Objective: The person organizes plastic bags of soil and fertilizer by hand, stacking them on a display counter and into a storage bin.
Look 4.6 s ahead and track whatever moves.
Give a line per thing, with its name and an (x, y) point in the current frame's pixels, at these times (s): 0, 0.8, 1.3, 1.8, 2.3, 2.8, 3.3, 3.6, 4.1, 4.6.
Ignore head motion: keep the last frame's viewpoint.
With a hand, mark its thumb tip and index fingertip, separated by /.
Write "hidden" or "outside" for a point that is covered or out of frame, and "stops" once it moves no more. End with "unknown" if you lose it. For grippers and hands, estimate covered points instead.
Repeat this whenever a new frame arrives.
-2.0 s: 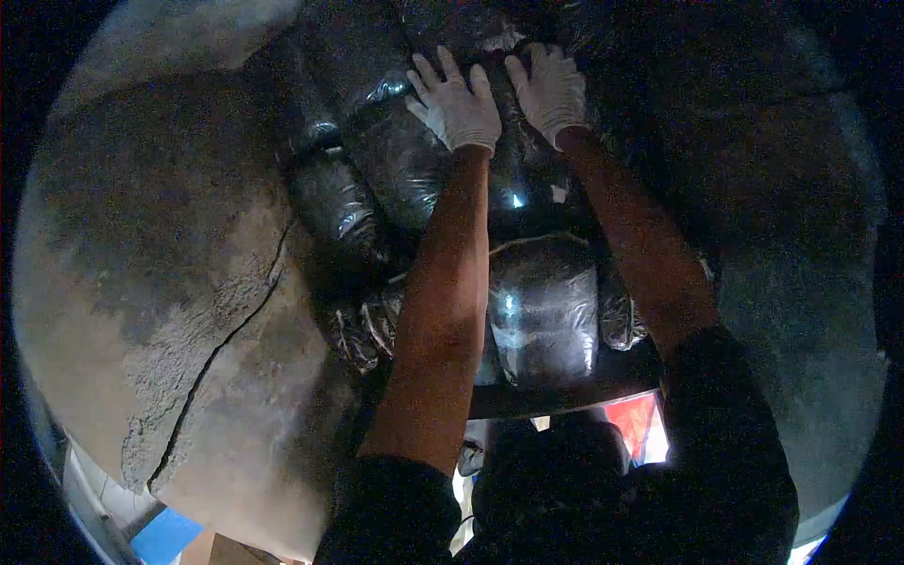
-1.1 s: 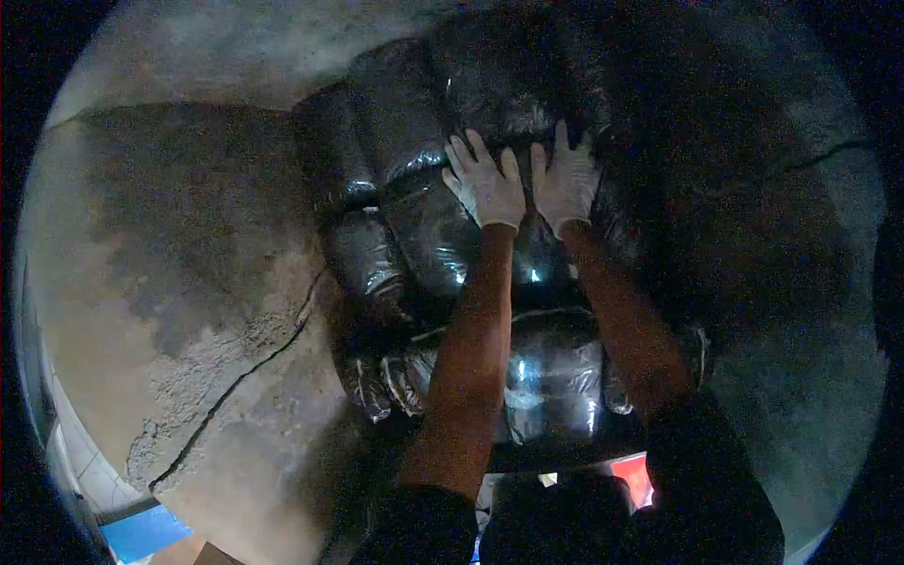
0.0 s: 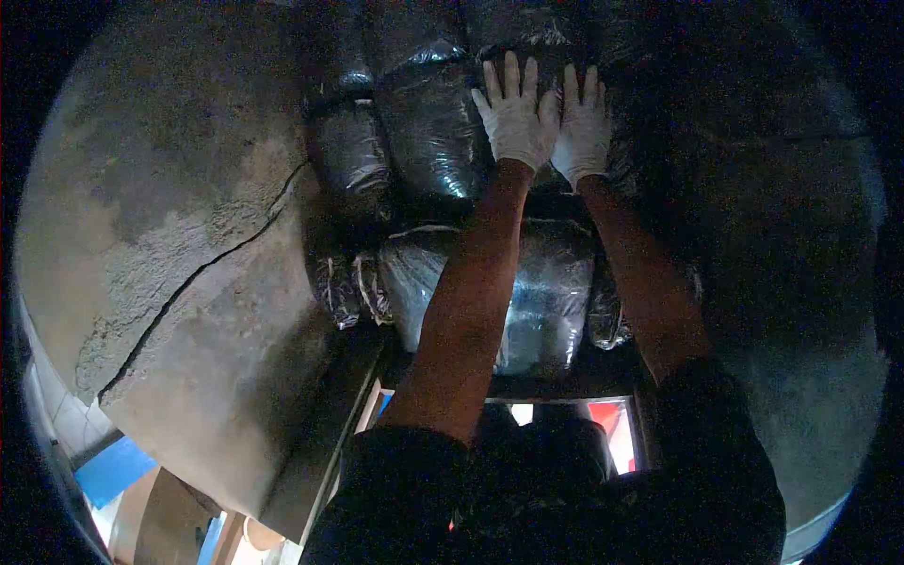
right hand: (550, 109)/(573, 66) (558, 186)/(593, 147) (540, 473)/(556, 461) (662, 478)/(674, 470) (693, 529)/(700, 520) (741, 487)/(745, 480) (800, 477)/(803, 468) (818, 465)/(820, 455) unknown

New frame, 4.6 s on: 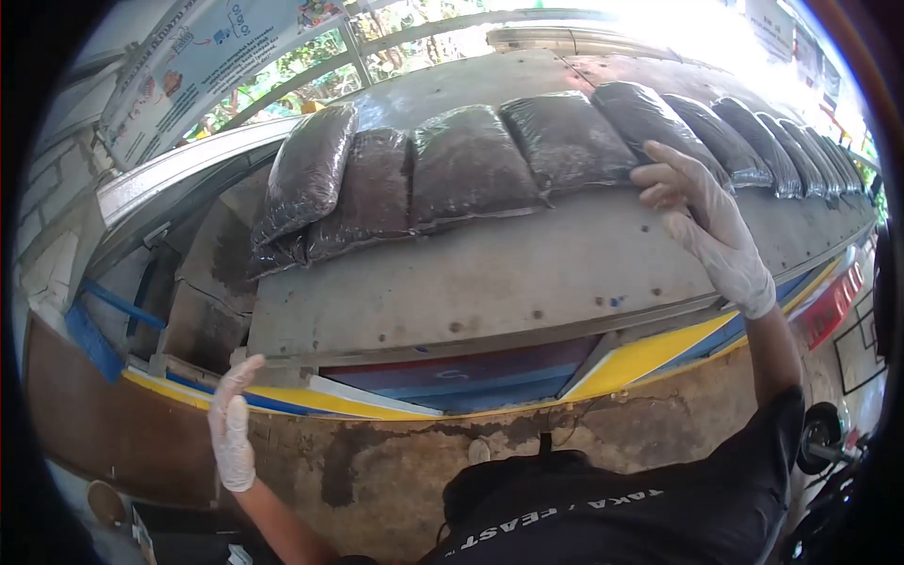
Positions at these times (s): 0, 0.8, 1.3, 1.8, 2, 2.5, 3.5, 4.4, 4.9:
clear plastic bag of dark soil: (308, 171) (308, 171) (304, 191) (304, 188) (310, 199) (293, 277) outside (213, 503) (205, 414)
left hand: (239, 395)/(255, 364) (254, 260)/(253, 249) (248, 253)/(285, 249) (247, 240)/(287, 239) (252, 248)/(299, 250) (237, 332)/(272, 305) outside (192, 522)/(205, 516) (180, 424)/(194, 423)
right hand: (667, 221)/(655, 145) (326, 87)/(369, 79) (305, 104)/(331, 94) (281, 127)/(309, 112) (272, 145)/(287, 132) (255, 181)/(296, 169) outside/(236, 517) (203, 476)/(213, 458) (202, 391)/(217, 377)

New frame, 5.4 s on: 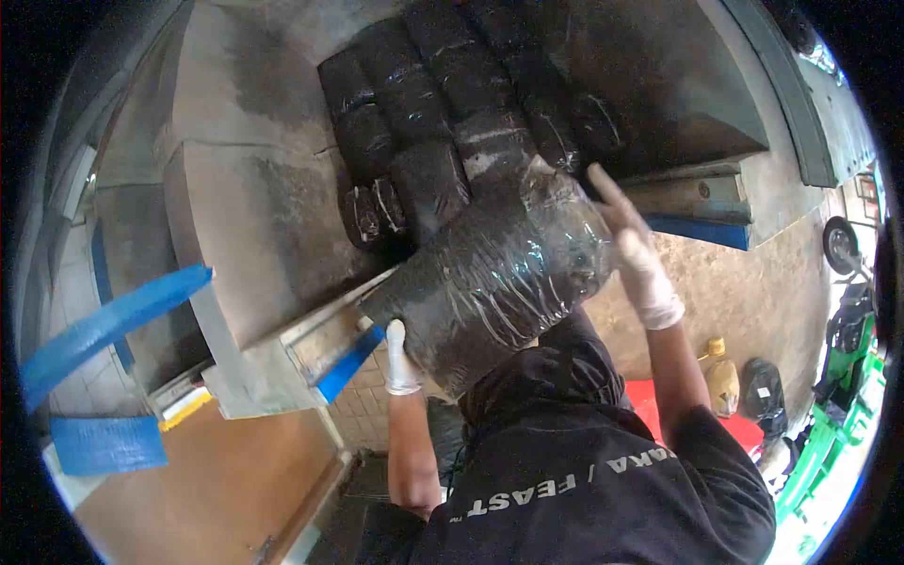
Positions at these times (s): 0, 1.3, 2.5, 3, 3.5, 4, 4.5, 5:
clear plastic bag of dark soil: (487, 280) (466, 39) (537, 70) (529, 62) (534, 70) (530, 65) (536, 74) (535, 77)
left hand: (386, 322)/(408, 298) (450, 162)/(419, 154) (507, 190)/(466, 175) (506, 191)/(466, 172) (509, 193)/(467, 171) (490, 136)/(466, 136) (526, 39)/(516, 33) (528, 39)/(514, 32)
right hand: (626, 235)/(596, 173) (490, 20)/(496, 7) (535, 56)/(555, 38) (521, 62)/(542, 35) (525, 71)/(548, 48) (511, 49)/(532, 27) (526, 46)/(532, 30) (528, 43)/(532, 30)

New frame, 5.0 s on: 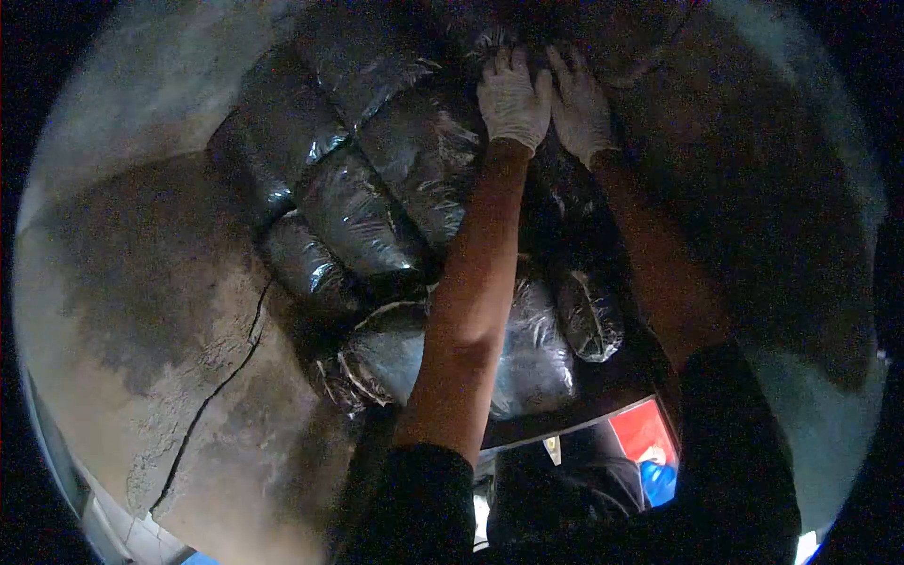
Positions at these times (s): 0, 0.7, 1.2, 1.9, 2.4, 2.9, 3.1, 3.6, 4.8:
left hand: (548, 71)/(513, 48) (549, 72)/(514, 50) (552, 76)/(511, 49) (470, 115)/(418, 81) (475, 128)/(419, 88) (463, 115)/(403, 91) (468, 123)/(408, 98) (474, 122)/(406, 95) (349, 185)/(305, 181)
right hand: (547, 79)/(553, 47) (545, 88)/(547, 55) (547, 90)/(545, 52) (542, 88)/(548, 52) (505, 117)/(526, 59) unknown

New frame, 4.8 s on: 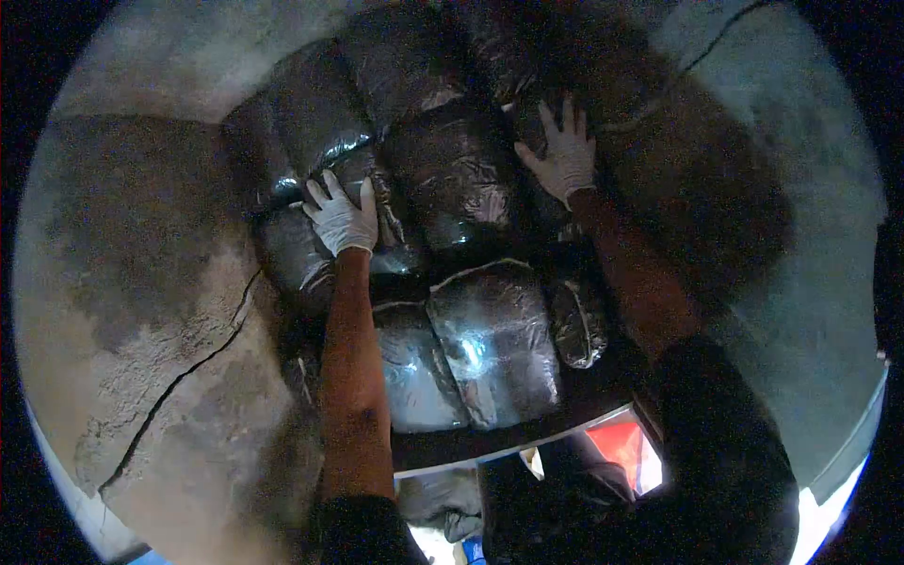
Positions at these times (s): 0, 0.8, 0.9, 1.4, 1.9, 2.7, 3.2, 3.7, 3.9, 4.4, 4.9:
left hand: (366, 181)/(322, 170) (419, 543)/(411, 507) outside/(395, 534) outside outside unknown
right hand: (522, 145)/(548, 101) (484, 520)/(493, 466) (506, 558)/(508, 522) outside/(641, 551) (710, 530)/(712, 512) (810, 498)/(816, 477) unknown

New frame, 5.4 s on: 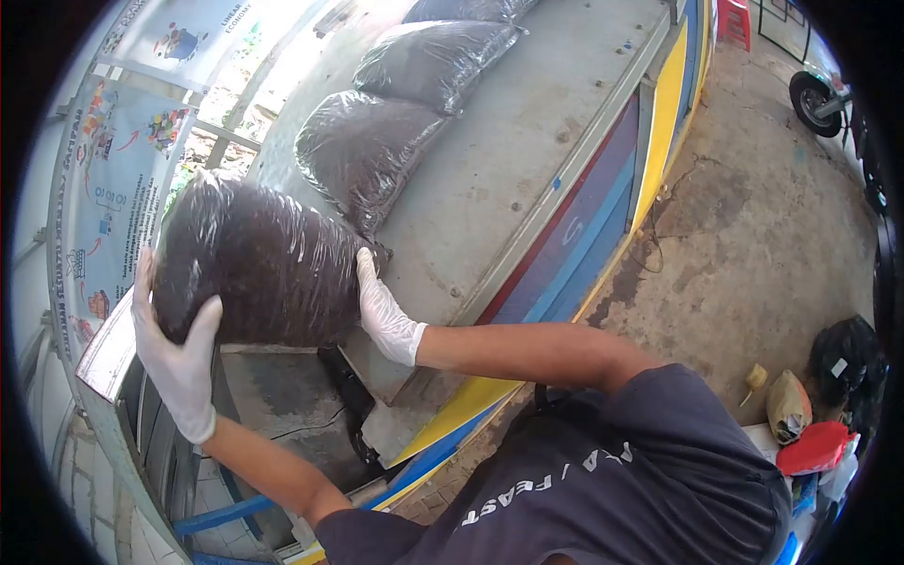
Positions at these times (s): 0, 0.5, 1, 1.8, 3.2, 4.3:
clear plastic bag of dark soil: (257, 264) (277, 345) (274, 518) outside (497, 541) outside
left hand: (211, 296)/(146, 253) (297, 445)/(221, 404) outside outside outside outside
right hand: (362, 251)/(343, 262) (366, 241)/(322, 266) (297, 392)/(284, 375) (446, 552)/(439, 545) (516, 522)/(501, 522) outside/(433, 564)

